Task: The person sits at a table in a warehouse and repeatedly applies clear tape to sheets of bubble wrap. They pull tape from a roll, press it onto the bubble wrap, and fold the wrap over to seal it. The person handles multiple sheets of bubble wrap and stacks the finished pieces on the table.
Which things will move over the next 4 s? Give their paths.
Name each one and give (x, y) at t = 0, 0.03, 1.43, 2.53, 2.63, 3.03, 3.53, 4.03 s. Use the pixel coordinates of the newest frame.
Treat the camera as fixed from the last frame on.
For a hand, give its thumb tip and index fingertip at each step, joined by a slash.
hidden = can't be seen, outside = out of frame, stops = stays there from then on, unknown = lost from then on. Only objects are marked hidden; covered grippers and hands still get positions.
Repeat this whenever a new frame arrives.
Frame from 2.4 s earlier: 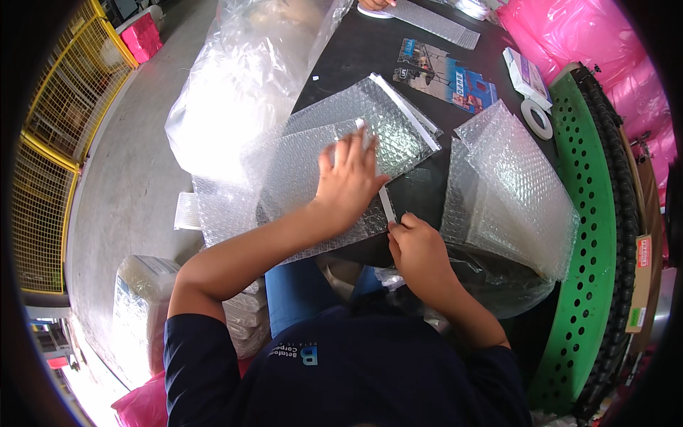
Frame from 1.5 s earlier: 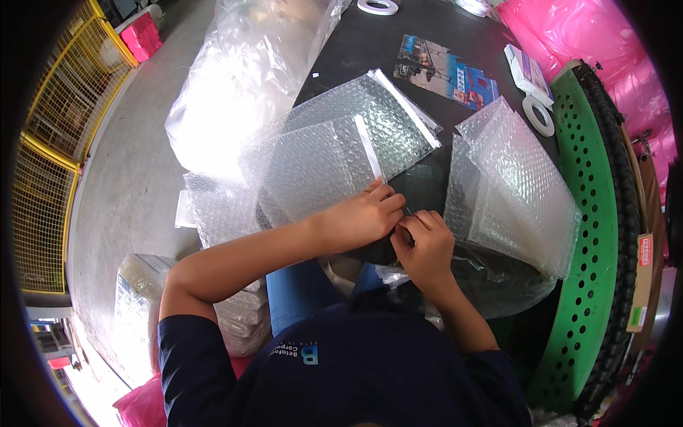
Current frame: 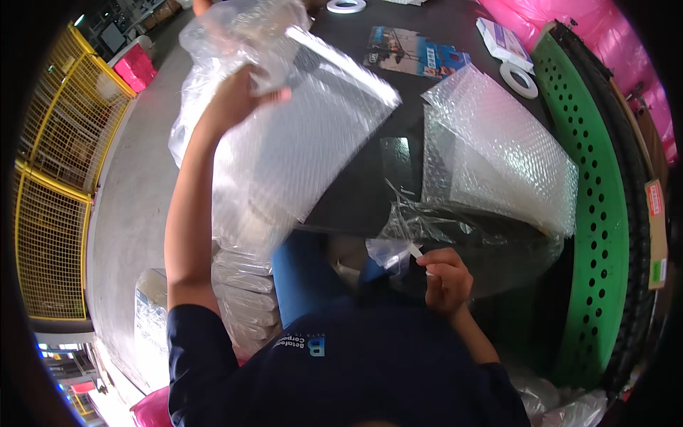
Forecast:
white tape roll: hidden hidden (245, 253) (326, 294) (336, 299) (372, 298) (242, 393) (237, 351)
stack of bubble wrap sheets: (496, 149) (496, 149) (496, 149) (475, 161) (478, 167) (433, 175) (230, 328) (320, 298)
left hand: (290, 98)/(257, 80) (290, 102)/(258, 84) (214, 229)/(218, 211) (292, 281)/(309, 260) (324, 280)/(339, 264) (360, 285)/(390, 267) (211, 388)/(223, 372) (197, 354)/(204, 337)
right hand: (423, 274)/(428, 271) (423, 273)/(428, 271) (530, 107)/(538, 83) (499, 117)/(473, 102) (498, 123)/(471, 106) (456, 120)/(426, 87) (219, 295)/(187, 245) (273, 298)/(251, 281)

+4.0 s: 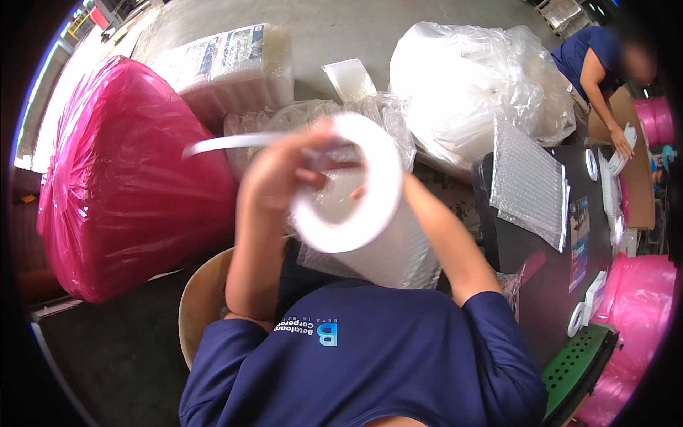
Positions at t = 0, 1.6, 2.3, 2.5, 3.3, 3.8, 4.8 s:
white tape roll: (344, 184) (376, 242) (404, 259) (402, 254) (446, 287) (445, 330) (428, 362)
left hand: (318, 129)/(334, 132) (372, 221)/(380, 219) (331, 215)/(302, 170) (339, 237)/(314, 209) (404, 190)/(414, 207) (427, 213)/(435, 231) (415, 218)/(412, 210)
right hand: (364, 190)/(363, 157) (415, 246)/(415, 228) (410, 246)/(418, 233) (409, 237)/(415, 225) (449, 298)/(452, 284) (449, 335)/(451, 321) (420, 365)/(421, 355)

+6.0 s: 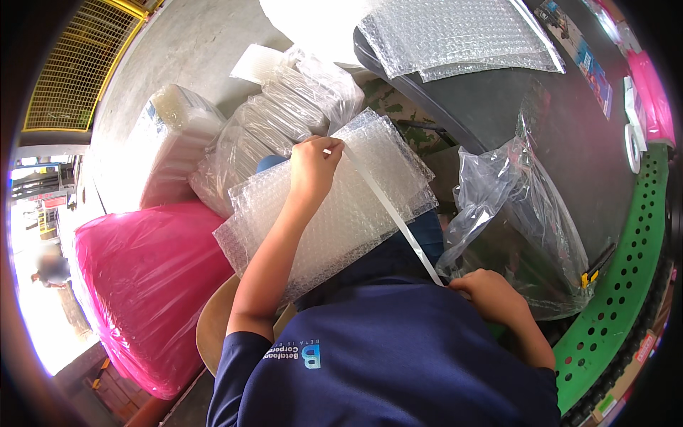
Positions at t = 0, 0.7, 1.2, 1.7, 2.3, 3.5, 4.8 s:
white tape roll: (461, 292) (474, 302) (464, 294) (464, 293) (460, 284) (440, 219) (428, 235)
bubble wrap pouch: (329, 208) (329, 208) (329, 208) (329, 208) (320, 199) (318, 198) (312, 198)
left hand: (341, 147)/(338, 142) (340, 146)/(337, 142) (341, 146)/(337, 142) (341, 146)/(336, 140) (397, 210)/(383, 183) (388, 222)/(394, 209) (387, 209)/(394, 206)
right hand: (457, 298)/(450, 294) (467, 307)/(463, 302) (462, 305)/(454, 296) (461, 302)/(454, 295) (455, 291)/(450, 284) (409, 215)/(407, 209) (416, 221)/(414, 213)

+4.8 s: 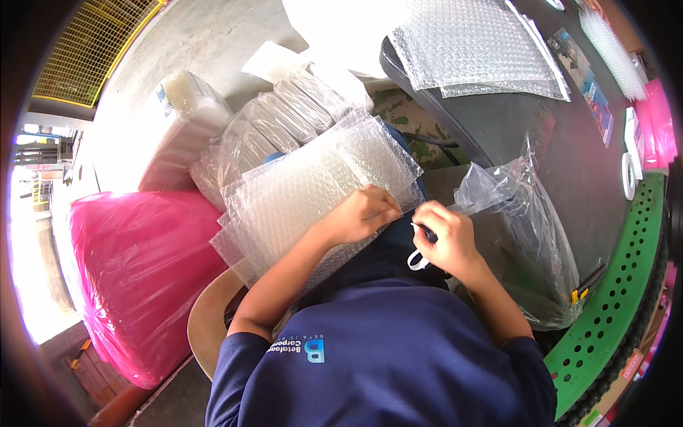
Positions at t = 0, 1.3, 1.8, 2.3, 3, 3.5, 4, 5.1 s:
white tape roll: (429, 243) (419, 236) (410, 239) (422, 233) hidden hidden hidden hidden
bubble wrap pouch: (317, 199) (504, 73) stops
left hand: (391, 216)/(398, 214) (419, 146)/(398, 149) (369, 240)/(369, 241) (343, 162)/(342, 159) (347, 133)/(348, 132) (348, 130)/(349, 128) (347, 131)/(348, 129) (358, 142)/(355, 138)
right hand: (418, 229)/(418, 221) (407, 214)/(403, 194) (379, 245)/(378, 226) (400, 245)/(409, 204) (410, 253)/(401, 224) (411, 242)/(403, 220) (417, 245)/(407, 216) (440, 244)/(432, 222)

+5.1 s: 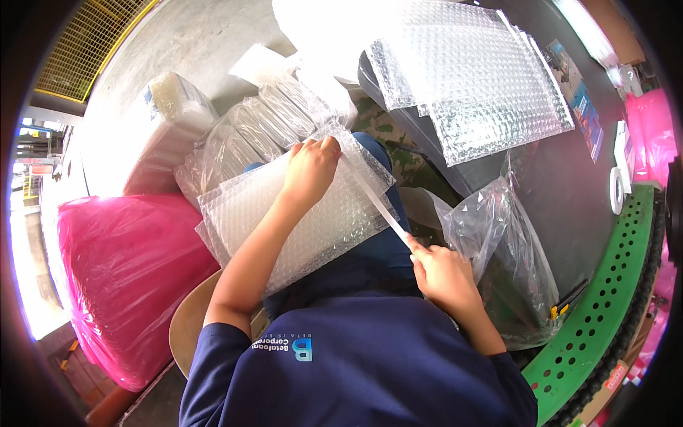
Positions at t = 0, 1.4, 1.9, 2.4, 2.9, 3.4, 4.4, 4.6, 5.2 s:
white tape roll: hidden hidden hidden (422, 251) (411, 241) stops
bubble wrap pouch: (299, 211) (299, 211) (299, 211) (290, 199) (282, 198) (284, 199) (285, 196) (284, 196) (289, 206)
left hand: (336, 154)/(334, 150) (341, 145)/(341, 144) (345, 156)/(340, 140) (380, 229)/(384, 223) (376, 214)/(378, 210) (377, 206)/(375, 203) (379, 205)/(375, 203) (379, 207)/(375, 204) (307, 211)/(272, 170)
right hand: (416, 260)/(409, 238) (413, 251)/(405, 225) (405, 246)/(396, 225) (399, 236)/(395, 224) (394, 225)/(403, 219) (387, 214)/(389, 203) (387, 207)/(389, 206) (392, 199)/(393, 199) (384, 209)/(362, 182)

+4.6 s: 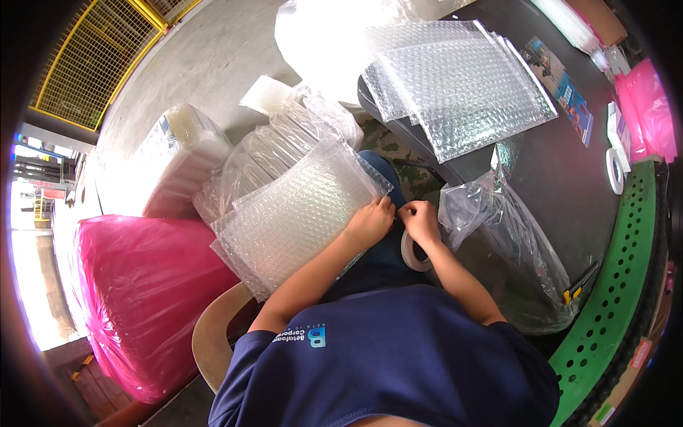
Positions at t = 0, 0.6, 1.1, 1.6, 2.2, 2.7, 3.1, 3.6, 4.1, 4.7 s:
white tape roll: (419, 250) (419, 243) (418, 242) (424, 252) (409, 246) (416, 259) (418, 267) (417, 265) (418, 264) (416, 259)
stack of bubble wrap sheets: (297, 217) (297, 217) (297, 217) (310, 243) (316, 237) stops
bubble wrap pouch: (301, 213) (306, 222) (451, 88) (441, 112) stops
left hand: (389, 218)/(386, 215) (324, 224)/(289, 188) (439, 1)/outside (324, 214)/(307, 183) (375, 252)/(373, 256) (345, 191)/(347, 191) (350, 162)/(352, 164) (354, 166)/(355, 165) (356, 169)/(355, 165) (362, 184)/(362, 178)
right hand: (401, 210)/(402, 210) (394, 218)/(372, 195) (396, 218)/(372, 193) (401, 216)/(386, 187) (377, 253)/(379, 223) (413, 263)/(402, 240) (411, 270)/(403, 247) (409, 271)/(405, 246) (409, 269)/(405, 245) (410, 265)/(407, 245)

